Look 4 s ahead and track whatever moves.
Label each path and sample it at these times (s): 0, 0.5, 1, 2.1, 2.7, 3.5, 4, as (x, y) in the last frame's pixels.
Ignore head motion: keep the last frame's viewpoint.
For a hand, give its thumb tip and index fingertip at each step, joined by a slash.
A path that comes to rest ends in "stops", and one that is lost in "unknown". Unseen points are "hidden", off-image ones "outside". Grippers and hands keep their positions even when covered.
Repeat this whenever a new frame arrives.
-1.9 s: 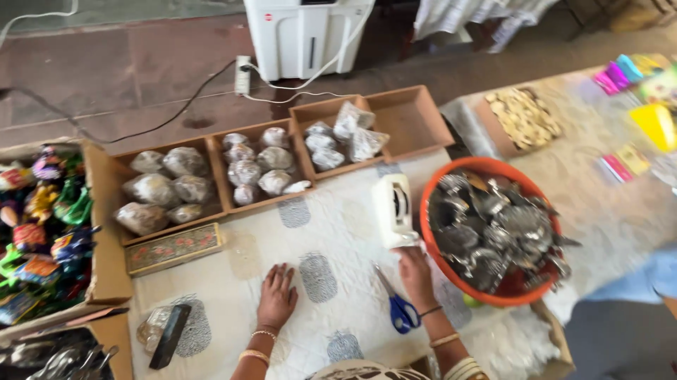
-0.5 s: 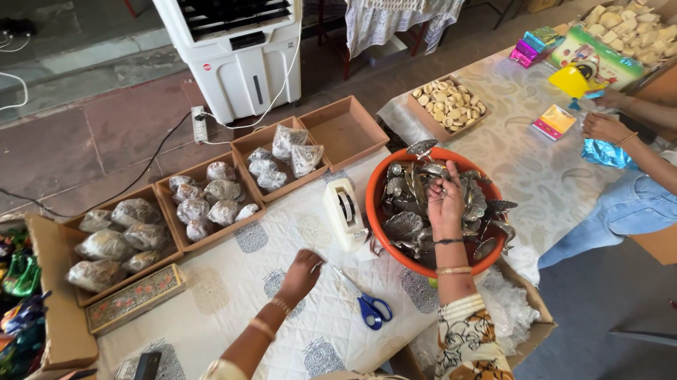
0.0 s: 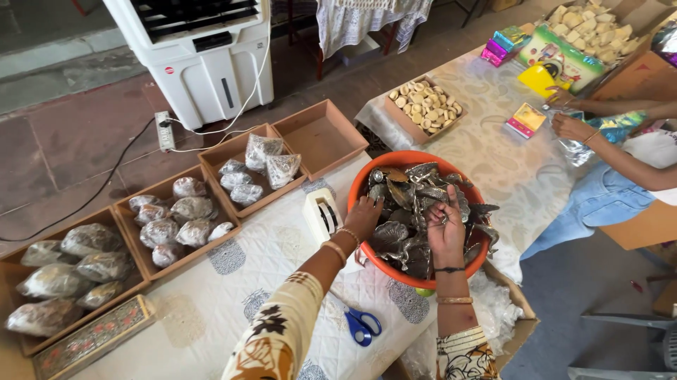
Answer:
small silver shell-shaped metal ornament: (378, 194) (377, 193) (374, 209) (247, 355) (255, 358) (246, 350) (246, 346)
large silver peacock dish ornament: (426, 187) (423, 186) (406, 187) (372, 214) stops
white wiping cloth: (353, 261) (353, 261) (353, 261) (345, 265) (315, 292) (262, 313) (262, 348)
left hand: (373, 218)/(379, 203) (378, 209)/(388, 203) (358, 227)/(363, 219) (239, 375)/(233, 371) (249, 372)/(249, 362) (241, 363)/(238, 358) (226, 362)/(251, 346)
right hand: (444, 205)/(450, 185) (440, 204)/(445, 184) (426, 198)/(426, 180) (331, 280)/(335, 275) (305, 318)/(304, 304) (276, 354)/(253, 342) (252, 349)/(255, 342)

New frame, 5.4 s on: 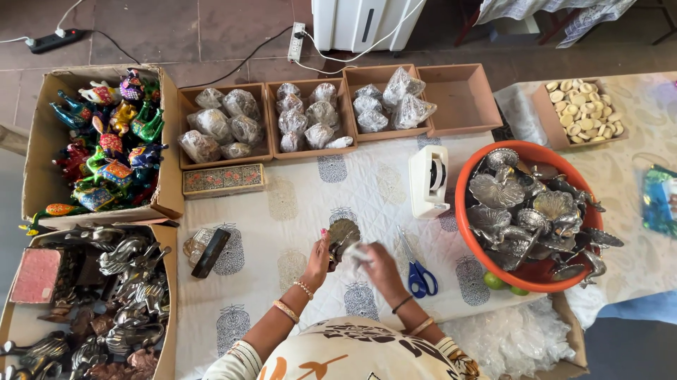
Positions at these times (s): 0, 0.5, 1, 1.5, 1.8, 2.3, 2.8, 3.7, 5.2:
small silver shell-shaped metal ornament: (342, 236) (348, 246) (346, 237) (332, 224) (328, 222) (339, 224) (356, 234) (340, 233) (342, 243)
white wiping cloth: (358, 255) (356, 233) (381, 223) (380, 268) (436, 242) (354, 242) (357, 267) (383, 249) (409, 250)
left hand: (325, 232)/(336, 244) (331, 232)/(338, 253) (338, 237)/(345, 247) (325, 229)/(335, 230) (322, 228)/(331, 226) (327, 230)/(340, 225) (338, 229)/(353, 228) (337, 235)/(340, 230) (338, 240)/(336, 241)
right hand: (354, 265)/(352, 253) (352, 237)/(353, 230) (381, 217)/(381, 211) (384, 255)/(379, 248) (458, 229)/(455, 222) (349, 257)/(339, 246) (353, 254)/(354, 249) (378, 247)/(380, 242) (407, 245)/(407, 238)

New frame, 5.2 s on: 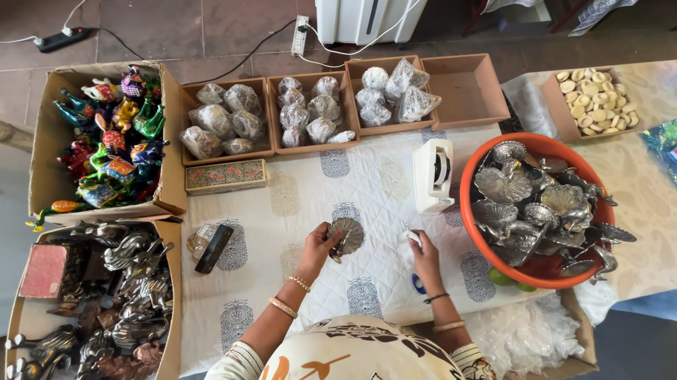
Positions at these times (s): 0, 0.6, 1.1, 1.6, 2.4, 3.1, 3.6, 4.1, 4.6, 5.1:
small silver shell-shaped metal ornament: (344, 236) (360, 240) (351, 218) (355, 209) stops
white wiping cloth: (411, 244) (373, 250) (448, 222) (444, 208) (447, 217) stops
clear plastic wrap sheet: hidden hidden hidden hidden hidden hidden (509, 311) (460, 278) (409, 271) (383, 263)
left hand: (340, 234)/(338, 235) (355, 245)/(353, 239) (347, 218)/(349, 216) (350, 221)/(339, 206) (328, 282)/(335, 259) (376, 288)/(381, 285) (467, 310)/(469, 288) (395, 251)/(398, 256) (346, 257)/(350, 255) (327, 279)/(333, 251)
right hand: (409, 239)/(411, 232) (378, 235)/(373, 241) (442, 224)/(452, 217) (442, 207)/(448, 199) (484, 331)/(483, 324) (507, 324)/(494, 321) (504, 301)/(488, 297) (469, 274)/(468, 269) (426, 254)/(437, 245) (417, 260)/(416, 247)

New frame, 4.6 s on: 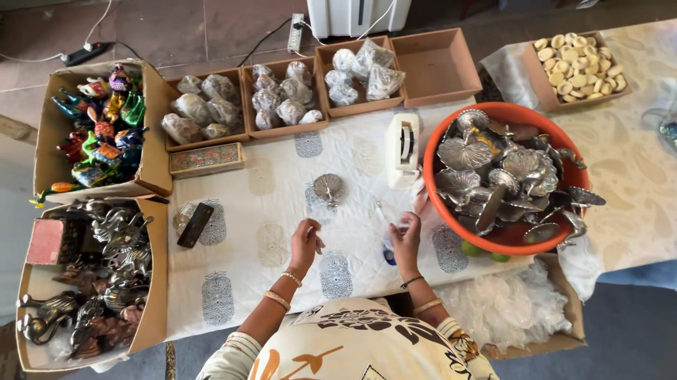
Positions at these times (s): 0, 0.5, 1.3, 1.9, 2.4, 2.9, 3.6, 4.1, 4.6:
small silver shell-shaped metal ornament: (328, 188) (328, 188) (328, 188) (328, 188) (328, 188) (321, 187) (330, 199) (314, 205) (317, 208)
clear plastic wrap sheet: (360, 234) (337, 228) (327, 222) (321, 224) (325, 224) (306, 213) stops
left hand: (315, 230)/(318, 228) (297, 252)/(304, 225) (316, 253)/(319, 245) (312, 257)/(304, 217) (314, 254)/(307, 216) (311, 255)/(317, 231) (311, 235)/(315, 207) (306, 235)/(294, 200) (297, 215)/(281, 201)
right hand: (391, 225)/(403, 217) (386, 234)/(384, 220) (371, 217)/(375, 213) (386, 207)/(387, 210) (380, 225)/(384, 217) (320, 196)/(330, 170) (324, 205)/(330, 192) (330, 212)/(319, 203) (322, 221)/(327, 211)

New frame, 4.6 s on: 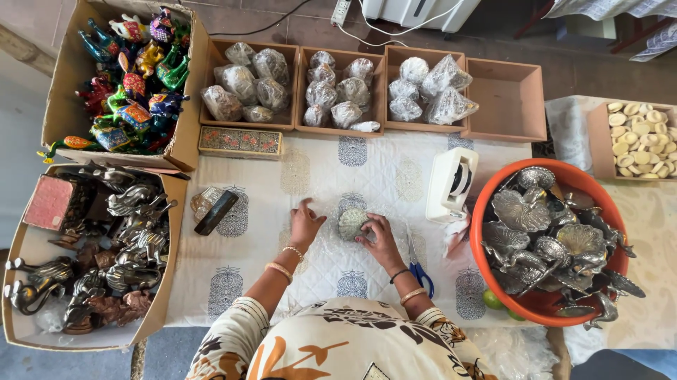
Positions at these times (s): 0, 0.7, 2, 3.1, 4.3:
clear plastic wrap sheet: (349, 234) (368, 215) (369, 220) (385, 224) (385, 221)
left hand: (326, 220)/(311, 200) (355, 228)/(363, 217) (345, 242)/(355, 237) (360, 234)/(361, 220) (356, 227)/(362, 222)
right hand: (356, 238)/(364, 229) (362, 235)/(367, 230) (376, 228)/(363, 219) (372, 250)/(377, 246) (356, 244)/(369, 230)

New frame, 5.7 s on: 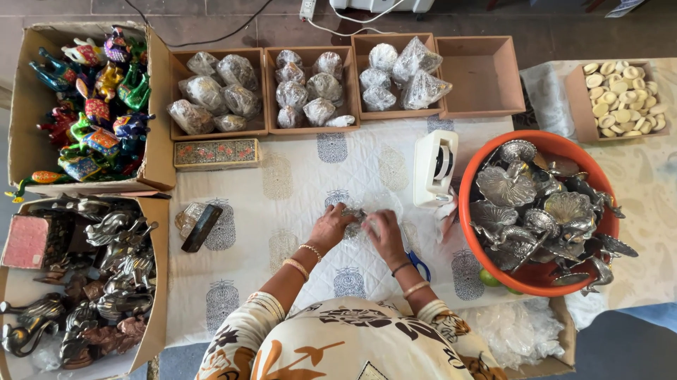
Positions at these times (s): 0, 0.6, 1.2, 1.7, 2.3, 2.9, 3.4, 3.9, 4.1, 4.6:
clear plastic wrap sheet: (370, 214) (371, 218) (371, 217) (371, 216) (362, 217) (359, 214) (362, 207) stops
left hand: (343, 224)/(356, 221) (345, 223)/(355, 220) (343, 223)/(356, 220) (344, 222)/(355, 219) (349, 237)/(357, 217) (352, 227)/(354, 198) (347, 196)/(346, 194) (349, 199)/(345, 198) (335, 182)/(334, 183) (345, 191)/(331, 194)
right hand: (362, 225)/(369, 219) (355, 235)/(355, 229) (349, 248)/(356, 239) (356, 234)/(356, 227) (353, 223)/(360, 201) (352, 222)/(358, 209) stops

